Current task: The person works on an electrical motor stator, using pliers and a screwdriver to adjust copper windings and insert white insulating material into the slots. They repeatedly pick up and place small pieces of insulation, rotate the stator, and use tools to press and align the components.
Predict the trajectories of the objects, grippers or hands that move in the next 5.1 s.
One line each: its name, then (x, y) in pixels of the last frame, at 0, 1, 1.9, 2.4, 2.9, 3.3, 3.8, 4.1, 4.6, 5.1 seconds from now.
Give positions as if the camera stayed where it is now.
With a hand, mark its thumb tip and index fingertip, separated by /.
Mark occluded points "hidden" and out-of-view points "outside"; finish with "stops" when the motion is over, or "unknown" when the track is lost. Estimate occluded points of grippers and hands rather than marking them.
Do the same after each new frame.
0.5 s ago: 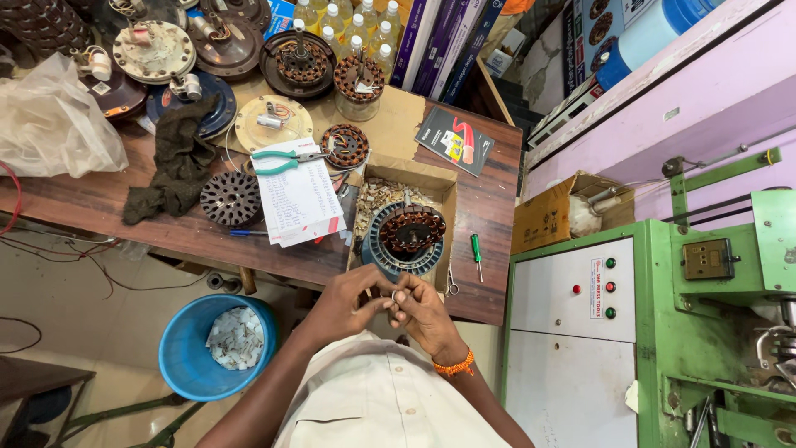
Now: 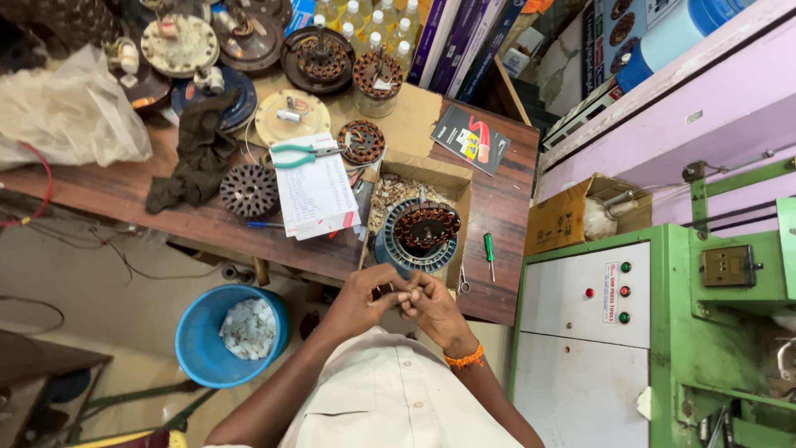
small white insulation piece: (409, 291) (343, 245) (512, 234) (510, 243) (474, 236) (444, 238) (435, 244) (434, 242) (448, 252) (447, 262)
left hand: (404, 300)/(402, 285) outside/(283, 427) unknown
right hand: (416, 292)/(414, 290) (359, 244)/(359, 237) (519, 236)/(524, 234) (518, 243)/(524, 239) (479, 237)/(480, 232) (448, 237)/(451, 236) (437, 243)/(443, 244) (437, 241)/(441, 241) (453, 249)/(457, 248) (456, 262)/(455, 260)

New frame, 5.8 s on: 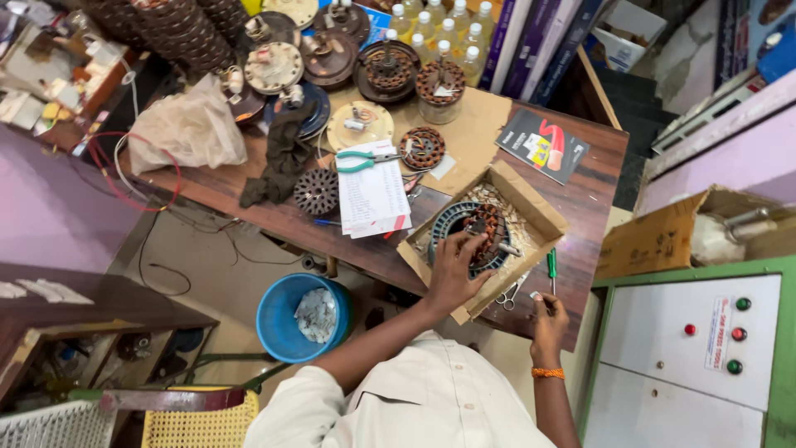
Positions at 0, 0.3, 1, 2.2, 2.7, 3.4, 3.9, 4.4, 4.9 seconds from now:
small white insulation piece: (536, 295) (533, 299) (539, 261) (525, 297) (525, 297) (525, 297) (525, 297) hidden hidden
green-handled screwdriver: (552, 269) (552, 269) hidden (551, 271) (556, 273) (560, 278) (575, 297) hidden hidden
left hand: (493, 273)/(485, 234) (466, 260)/(478, 230) (476, 226)/(474, 188) (429, 253)/(415, 215) (394, 254)/(391, 231) (404, 260)/(408, 253) (409, 261)/(414, 254) (385, 228)/(391, 221) (378, 217)/(384, 212)
right hand: (536, 290)/(536, 289) (533, 290)/(533, 289) (539, 262)/(542, 258) (542, 260)/(558, 251) (545, 261)/(557, 261) (553, 259)/(569, 269) (564, 272)/(575, 266) (576, 353)/(585, 356) (567, 369)/(568, 372)

